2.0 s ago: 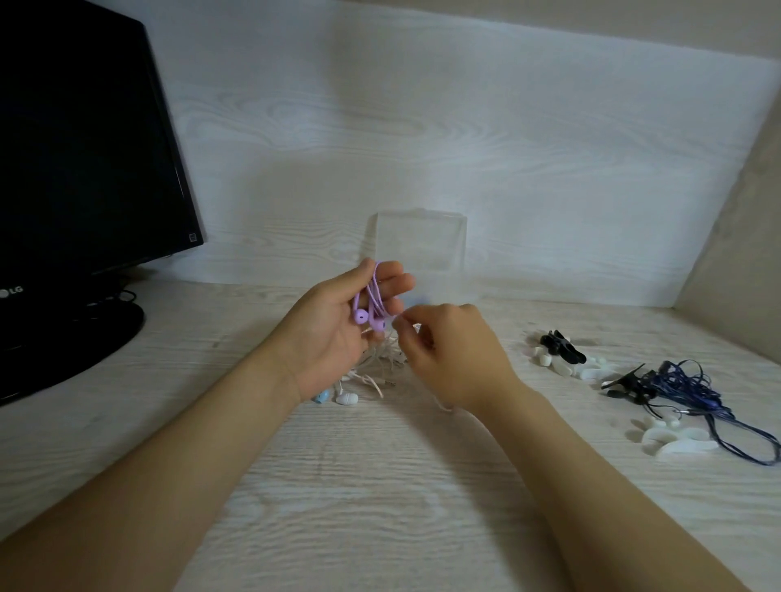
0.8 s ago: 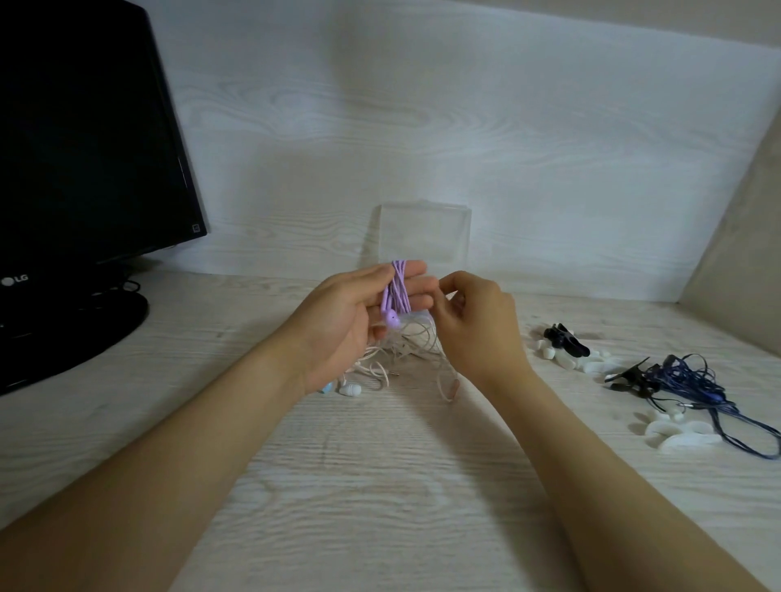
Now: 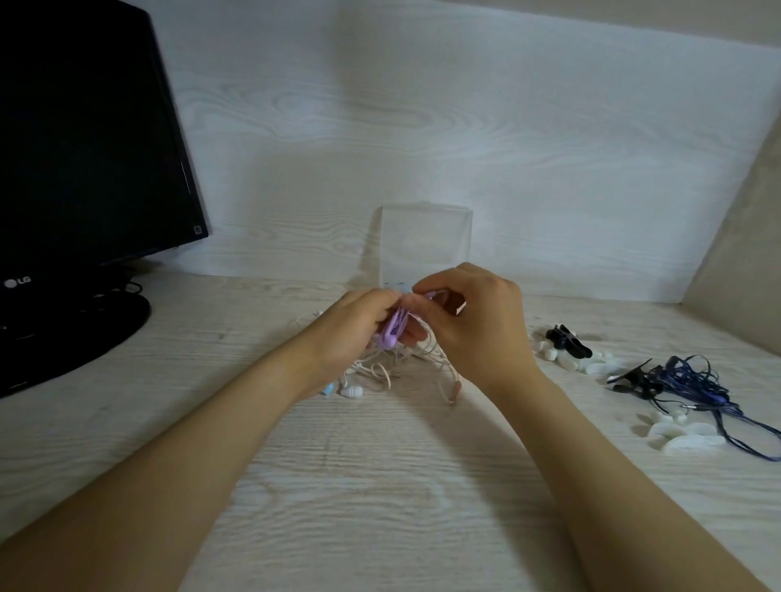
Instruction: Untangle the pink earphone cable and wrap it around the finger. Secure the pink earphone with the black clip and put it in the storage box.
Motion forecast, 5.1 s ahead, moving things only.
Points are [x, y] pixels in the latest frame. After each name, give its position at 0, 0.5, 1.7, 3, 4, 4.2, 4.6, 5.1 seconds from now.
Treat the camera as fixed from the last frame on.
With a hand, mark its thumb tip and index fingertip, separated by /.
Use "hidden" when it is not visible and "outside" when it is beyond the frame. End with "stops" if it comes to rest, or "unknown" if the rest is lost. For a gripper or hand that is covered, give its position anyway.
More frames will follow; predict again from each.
purple earphones: [394, 325] [402, 322] [403, 335] [399, 325] [387, 326] [386, 327] [384, 338] [395, 344]
black cable clip: [567, 342] [567, 342] [567, 342] [445, 286] [417, 295] [418, 311] [412, 322] [409, 315]
left hand: [395, 294]/[425, 318] [393, 277]/[384, 318] [398, 292]/[402, 334] [391, 282]/[400, 327] [373, 282]/[384, 314] [380, 282]/[396, 310] [379, 282]/[394, 314] [389, 288]/[410, 303]
right hand: [409, 296]/[415, 292] [413, 290]/[399, 311] [423, 303]/[419, 316] [457, 288]/[442, 266] [412, 310]/[404, 269] [405, 321]/[393, 292] [404, 328]/[379, 319] [404, 329]/[409, 285]

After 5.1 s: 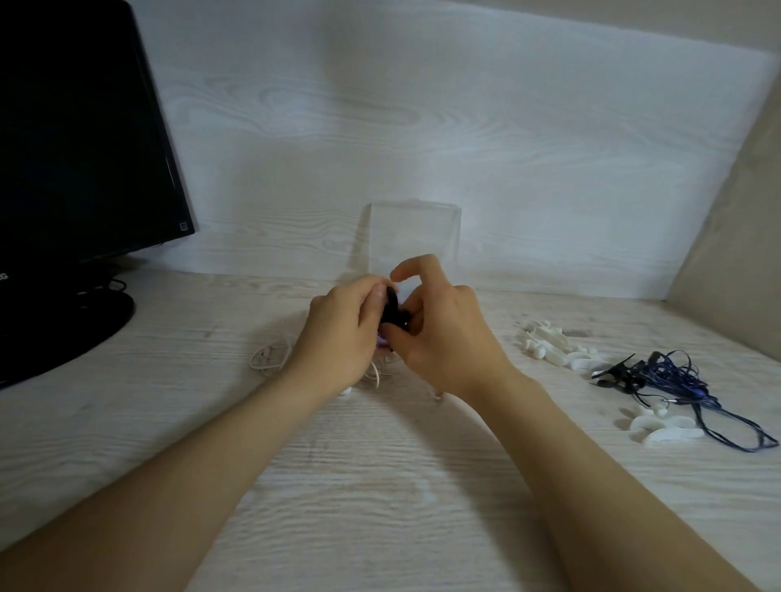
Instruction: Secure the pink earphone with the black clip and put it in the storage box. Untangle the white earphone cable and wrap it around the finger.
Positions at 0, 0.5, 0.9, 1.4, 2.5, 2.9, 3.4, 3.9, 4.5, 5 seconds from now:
purple earphones: [382, 341] [384, 304] [388, 298] [393, 290] [377, 287] [377, 296] [396, 265] [453, 279] hidden hidden
black cable clip: [394, 311] [381, 295] [378, 281] [387, 275] [372, 285] [380, 293] [405, 252] hidden hidden hidden
left hand: [376, 285]/[398, 300] [374, 268]/[395, 268] [365, 270]/[395, 266] [377, 271]/[378, 242] [361, 269]/[389, 284] [373, 281]/[393, 288] [392, 254]/[403, 258] [456, 261]/[441, 274] [443, 261]/[442, 281] [355, 289]/[376, 297]
right hand: [391, 325]/[396, 282] [397, 313]/[392, 264] [395, 305]/[399, 271] [394, 297]/[406, 270] [396, 302]/[412, 277] [407, 299]/[405, 281] [463, 304]/[453, 285] [488, 296]/[485, 276] [480, 293]/[476, 294] [386, 323]/[392, 317]

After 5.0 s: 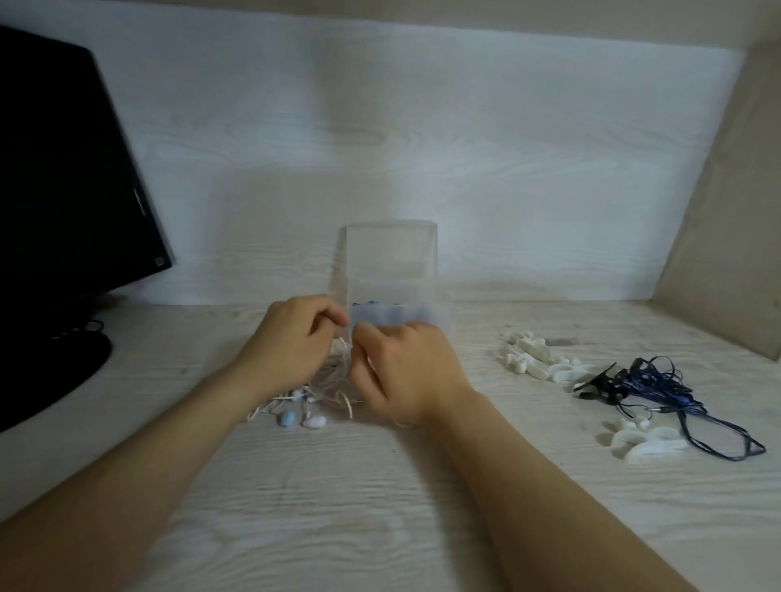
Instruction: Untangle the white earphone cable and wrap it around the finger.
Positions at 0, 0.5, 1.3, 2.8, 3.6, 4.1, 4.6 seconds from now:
earphones with pink and blue earbuds: [323, 385] [306, 374] [361, 359] [347, 366] [373, 370] [382, 368] [377, 361]
tangled white earphones: [317, 394] [297, 385] [344, 368] [313, 371] [342, 391] [346, 392] [337, 385]
left hand: [326, 317]/[348, 323] [275, 332]/[304, 338] [339, 351]/[347, 359] [318, 324]/[339, 304] [306, 367]/[315, 341] [382, 402]/[360, 371] [344, 390]/[344, 354]
right hand: [356, 351]/[362, 345] [337, 371]/[349, 374] [414, 318]/[391, 331] [366, 315]/[366, 334] [435, 342]/[431, 344] [415, 358]/[398, 350] [392, 342]/[389, 351]

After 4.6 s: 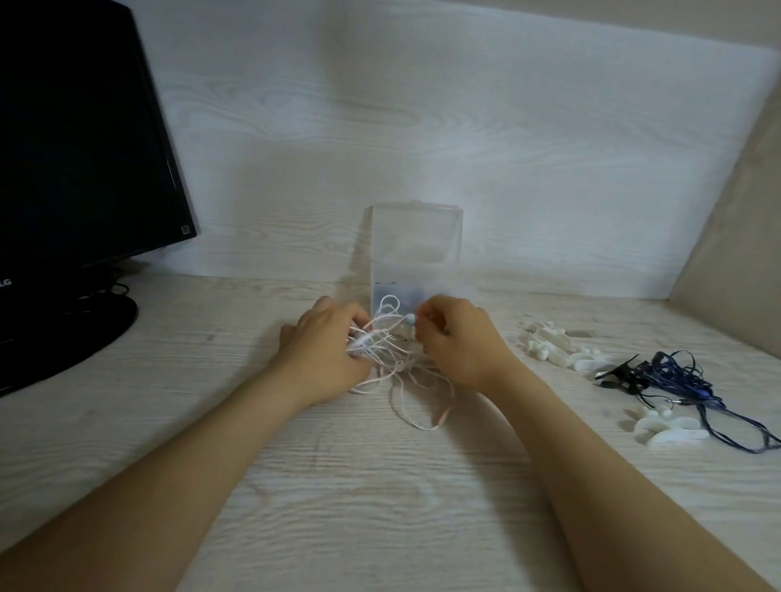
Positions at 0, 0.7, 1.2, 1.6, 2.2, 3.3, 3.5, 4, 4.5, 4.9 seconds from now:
earphones with pink and blue earbuds: [404, 338] [425, 298] [425, 295] [420, 296] [420, 318] [405, 303] [409, 307] [410, 302] [397, 301] [389, 306]
tangled white earphones: [376, 354] [378, 351] [366, 356] [343, 342] [384, 361] [358, 371] stops
left hand: [371, 364]/[372, 330] [373, 330]/[375, 314] [358, 334]/[357, 318] [313, 332]/[320, 310] [420, 365]/[413, 331] [353, 304]/[340, 319] [429, 343]/[408, 331] [379, 283]/[376, 289] [375, 274]/[381, 276] [350, 265]/[361, 277]
right hand: [420, 321]/[415, 330] [462, 272]/[433, 274] [449, 259]/[433, 279] [455, 270]/[441, 297] [422, 286]/[430, 319] [419, 281]/[417, 311] [416, 277]/[410, 308] [444, 284]/[437, 313] [424, 278]/[407, 298] [396, 318]/[397, 327]

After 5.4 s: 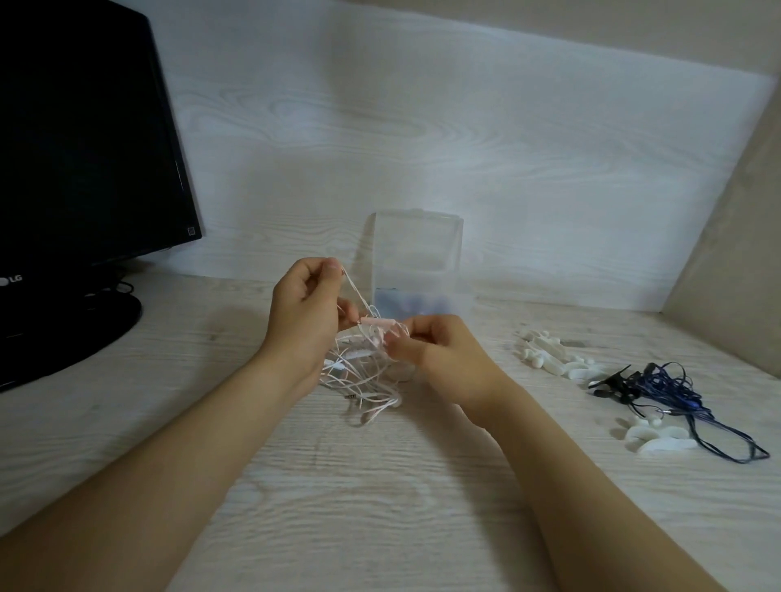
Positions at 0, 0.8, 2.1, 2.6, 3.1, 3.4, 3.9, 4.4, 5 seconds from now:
earphones with pink and blue earbuds: [379, 323] [405, 309] [402, 319] [397, 320] [394, 314] [384, 303] [392, 294] [391, 281] [445, 353]
left hand: [336, 262]/[343, 273] [395, 309]/[386, 314] [359, 271]/[355, 284] [347, 295]/[354, 266] [348, 278]/[354, 310] [328, 259]/[345, 296] [326, 248]/[317, 288] [312, 241]/[305, 258] [428, 347]/[458, 365]
right hand: [385, 340]/[387, 351] [417, 313]/[409, 300] [424, 308]/[412, 302] [428, 320]/[406, 299] [426, 333]/[403, 298] [445, 345]/[404, 307] [429, 319]/[413, 308] [440, 314]/[422, 297] [469, 308]/[454, 287]

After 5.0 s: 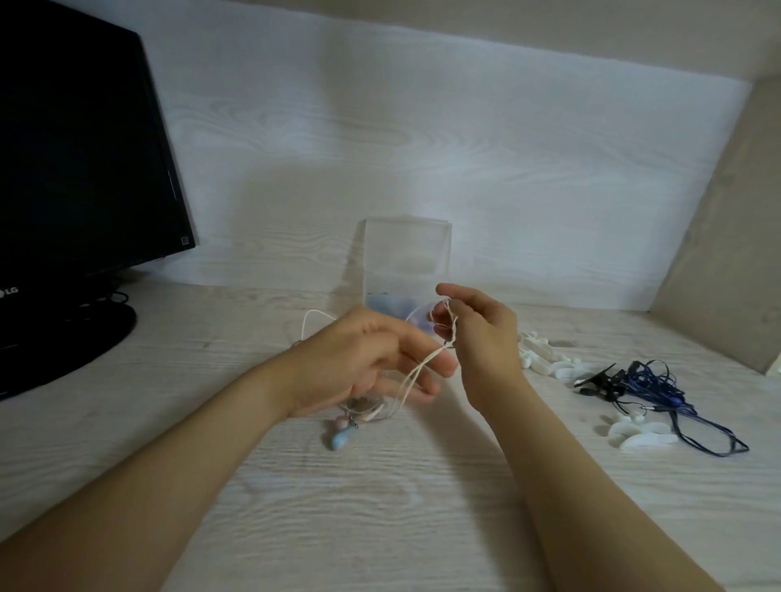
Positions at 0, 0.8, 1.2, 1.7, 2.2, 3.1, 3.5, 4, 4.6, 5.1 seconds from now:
earphones with pink and blue earbuds: [431, 355] [454, 348] [424, 347] [424, 325] [409, 335] [422, 342] [410, 310] [385, 340] [393, 332] [396, 332]
tangled white earphones: [362, 405] [350, 350] [345, 347] [263, 362] [341, 355] [348, 360] [251, 359] stops
left hand: [412, 350]/[442, 367] [342, 350]/[353, 324] [325, 352]/[356, 322] [379, 343]/[368, 356] [340, 320]/[340, 326] [344, 321]/[363, 318] [372, 303]/[382, 323] [373, 300]/[390, 307] [373, 329]/[393, 344] [385, 311]/[408, 318]
right hand: [455, 311]/[440, 291] [505, 291]/[491, 270] [429, 341]/[424, 352] [466, 297]/[447, 297] [422, 322]/[416, 317] [444, 290]/[428, 301] [418, 294]/[407, 306] [382, 340]/[382, 341] [385, 327]/[390, 337] [406, 323]/[400, 329]

